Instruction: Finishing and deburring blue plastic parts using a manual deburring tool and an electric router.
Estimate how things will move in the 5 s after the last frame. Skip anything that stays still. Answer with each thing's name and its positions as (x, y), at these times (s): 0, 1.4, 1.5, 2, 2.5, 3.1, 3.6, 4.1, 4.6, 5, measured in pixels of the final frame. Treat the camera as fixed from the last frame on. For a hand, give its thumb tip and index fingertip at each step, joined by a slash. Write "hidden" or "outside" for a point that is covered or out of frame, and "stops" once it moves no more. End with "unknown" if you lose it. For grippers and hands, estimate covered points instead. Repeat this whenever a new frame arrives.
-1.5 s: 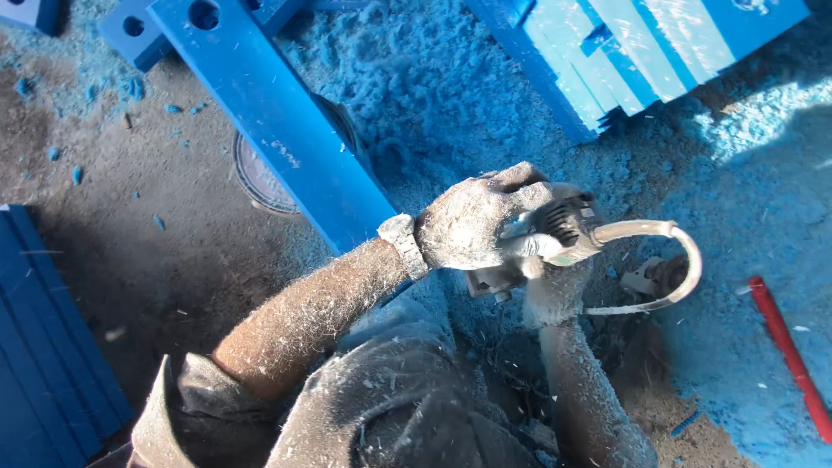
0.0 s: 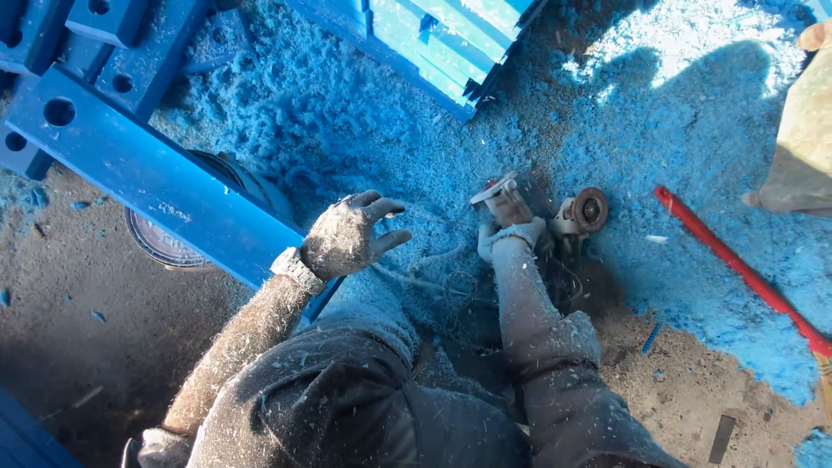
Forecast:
electric trim router: (511, 212) (499, 231) stops
blue plastic bar with two holes: (169, 192) (169, 192) (169, 192) (220, 214) (212, 234) (131, 279) (134, 267) stops
manual deburring tool: hidden hidden hidden hidden hidden (364, 178) (317, 167) (322, 168) (328, 163) (327, 161)
left hand: (406, 240)/(400, 209) (349, 192)/(335, 155) (308, 198)/(289, 166) (118, 142)/(76, 119) (154, 100)/(85, 61) (275, 227)/(253, 171) (273, 215)/(250, 166) stops

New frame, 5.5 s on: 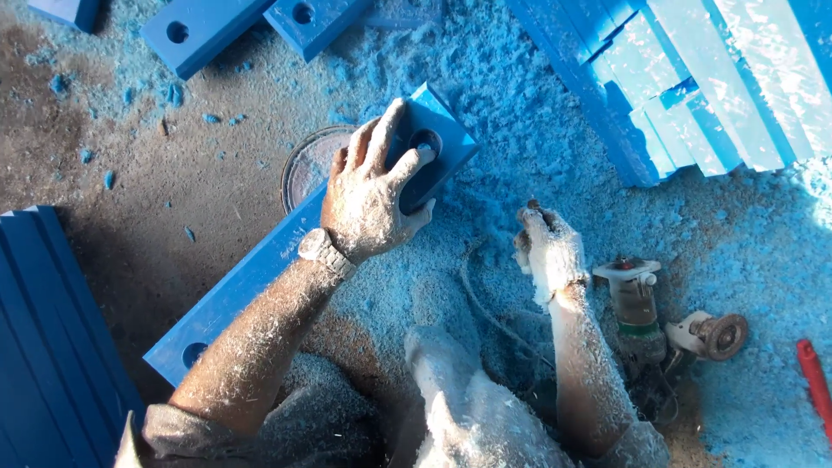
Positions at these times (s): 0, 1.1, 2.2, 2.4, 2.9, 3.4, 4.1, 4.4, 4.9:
blue plastic bar with two holes: (307, 239) (331, 294) hidden hidden hidden hidden hidden hidden hidden
manual deburring tool: (537, 214) (486, 216) (351, 222) (282, 278) (216, 342) (242, 342) (242, 338) (173, 341) (105, 410)
blue plastic bar with two holes: hidden hidden outside outside outside outside outside outside (31, 451)
left hand: (424, 214)/(430, 157) (209, 388)/(215, 371) (151, 372)/(132, 368) outside outside outside outside outside outside
right hand: (528, 218)/(520, 220) (440, 86)/(450, 107) (307, 206)/(310, 190) (274, 301)/(272, 278) (235, 366)/(225, 340) (255, 366)/(255, 346) (252, 357)/(253, 335) (180, 363)/(190, 344) (129, 430)/(144, 417)

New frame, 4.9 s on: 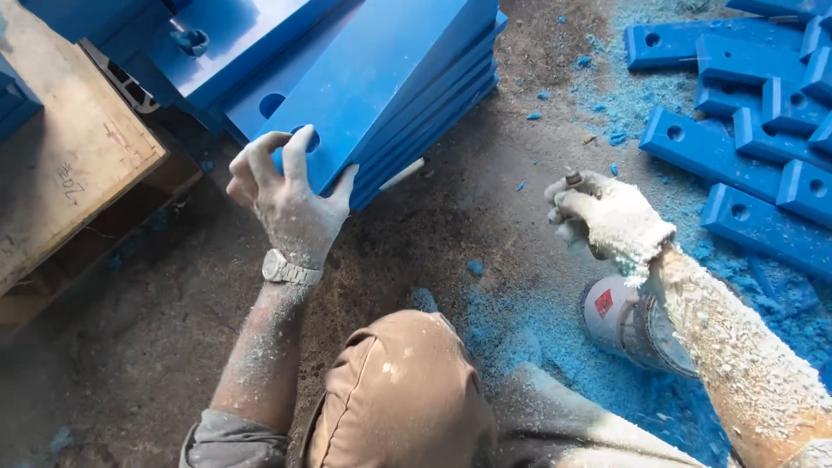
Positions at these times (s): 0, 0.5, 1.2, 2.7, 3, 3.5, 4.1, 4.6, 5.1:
manual deburring tool: (578, 183) (503, 146) (575, 218) (522, 210) (519, 215) (522, 210) (527, 202) (514, 203) (518, 203)
blue plastic bar with two holes: (370, 58) (352, 53) (438, 233) (412, 248) (409, 246) (410, 242) (410, 247) (406, 242) (408, 240)
left hand: (354, 175)/(305, 132) (279, 160)/(256, 162) (358, 269)/(354, 256) (407, 262)/(412, 204) (407, 262)/(410, 202) (403, 263)/(408, 202) (403, 261)/(408, 203) (409, 258)/(405, 199) (410, 254)/(405, 197)
right hand: (562, 201)/(551, 202) (486, 151)/(480, 162) (561, 217)/(553, 228) (534, 216)/(530, 213) (529, 226)/(528, 225) (516, 236)/(516, 231) (525, 208)/(532, 209) (519, 209)/(518, 203) (523, 209)/(533, 209)

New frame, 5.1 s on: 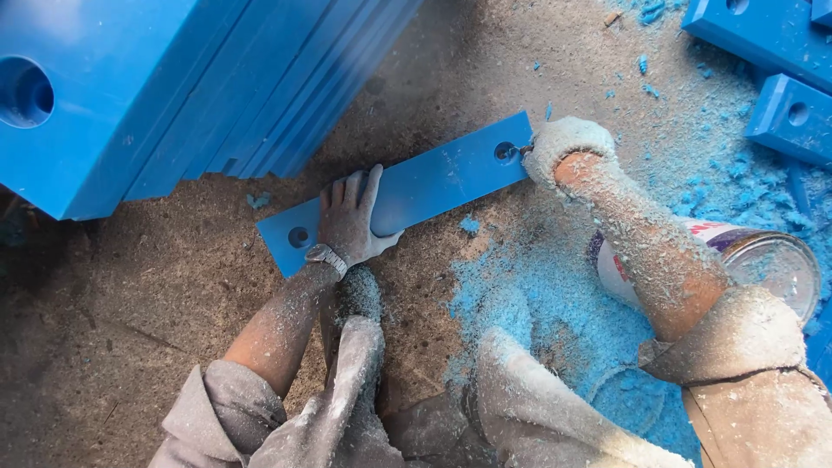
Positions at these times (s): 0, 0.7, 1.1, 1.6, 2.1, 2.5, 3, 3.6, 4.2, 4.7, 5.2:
manual deburring tool: (526, 151) (637, 132) (646, 139) (548, 200) (472, 218) (448, 196) (452, 205) (457, 215) (445, 181) (497, 206) (524, 197)
blue plastic bar with two holes: (406, 192) (432, 213) (490, 166) (512, 125) (481, 134) (448, 148) (444, 155) (451, 156) (441, 147) (444, 152) (445, 179)
left hand: (397, 233)/(376, 166) (414, 251)/(386, 164) (472, 210)/(418, 161) (485, 185)/(458, 132) (448, 240)/(397, 190) (447, 239)/(404, 183) (451, 241)/(409, 184) (450, 239)/(408, 182) (451, 233)/(407, 180) (456, 233)/(410, 180) (502, 277)/(484, 273)
right hand: (534, 159)/(548, 154) (597, 162)/(585, 157) (612, 163)/(601, 156) (554, 210)/(551, 194) (473, 229)/(472, 211) (465, 205)/(461, 194) (469, 196)/(464, 188) (468, 232)/(470, 225) (469, 202)/(465, 194) (499, 220)/(499, 207) (530, 212)/(529, 198)

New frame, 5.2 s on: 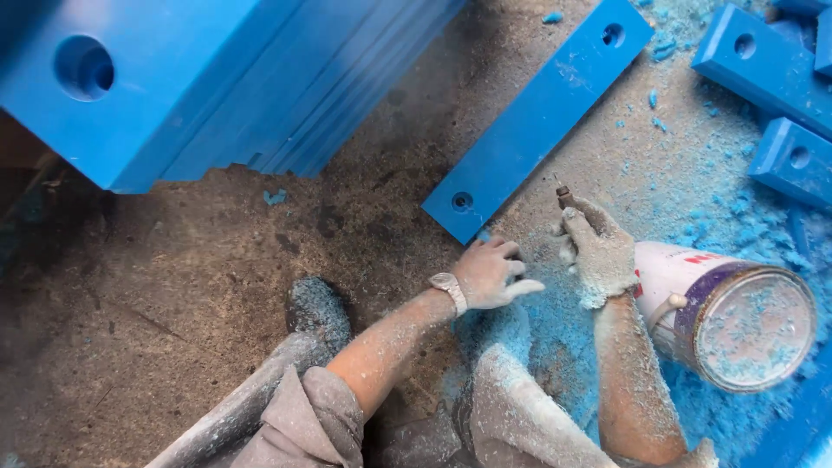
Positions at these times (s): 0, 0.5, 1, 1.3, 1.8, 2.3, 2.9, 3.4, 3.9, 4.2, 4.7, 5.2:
manual deburring tool: (567, 202) (567, 201) (572, 204) (571, 212) (554, 218) (564, 215) (633, 205) (644, 218) (596, 212) (580, 156) (568, 138) (575, 135)
blue plastic bar with two holes: (143, 45) (143, 45) (143, 45) (143, 45) outside (364, 6) (553, 134) (610, 114) (486, 186) (462, 196) stops
left hand: (535, 279)/(516, 275) (488, 229)/(493, 204) (520, 294)/(540, 281) (484, 164)/(500, 124) (350, 106)/outside (380, 107)/outside (507, 210)/(520, 117) (561, 187)/(567, 99) (443, 246)/(460, 171) (488, 223)/(501, 146) (491, 221)/(507, 145) (495, 222)/(510, 145)
right hand: (572, 215)/(571, 203) (570, 217)/(568, 206) (574, 217)/(573, 205) (572, 225)/(573, 213) (558, 234)/(557, 222) (567, 230)/(568, 217) (629, 218)/(628, 206) (639, 232)/(639, 219) (598, 222)/(597, 208) (579, 171)/(581, 163) (578, 150)/(576, 139) (589, 145)/(578, 134)

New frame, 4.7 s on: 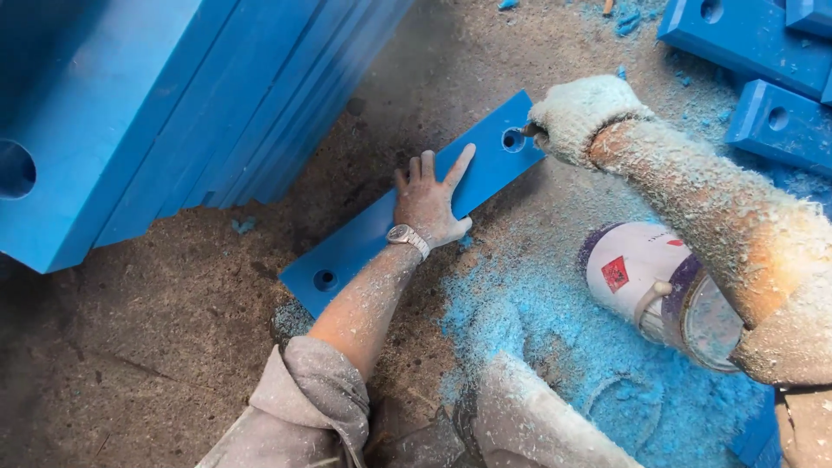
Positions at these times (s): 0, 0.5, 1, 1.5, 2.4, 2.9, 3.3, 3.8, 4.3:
manual deburring tool: (533, 130) (541, 125) hidden hidden (511, 131) (545, 128) (596, 110) (561, 138) (557, 149)
blue plastic bar with two holes: (420, 208) (421, 211) (418, 214) (417, 212) (414, 213) (418, 211) (416, 221) (416, 217) (438, 196)
left hand: (466, 227)/(470, 146) (470, 227)/(473, 145) (469, 228)/(474, 145) (469, 229)/(473, 145) (469, 226)/(473, 143) (470, 226)/(473, 143) (459, 237)/(447, 159) (437, 247)/(427, 165) (420, 256)/(423, 174)
right hand: (545, 142)/(542, 130) (556, 136)/(544, 124) (546, 192)/(548, 183) (532, 135)/(552, 127) (530, 138)/(530, 123) (540, 132)/(570, 132) (597, 119)/(601, 108) (563, 155)/(557, 137) (559, 164)/(561, 145)

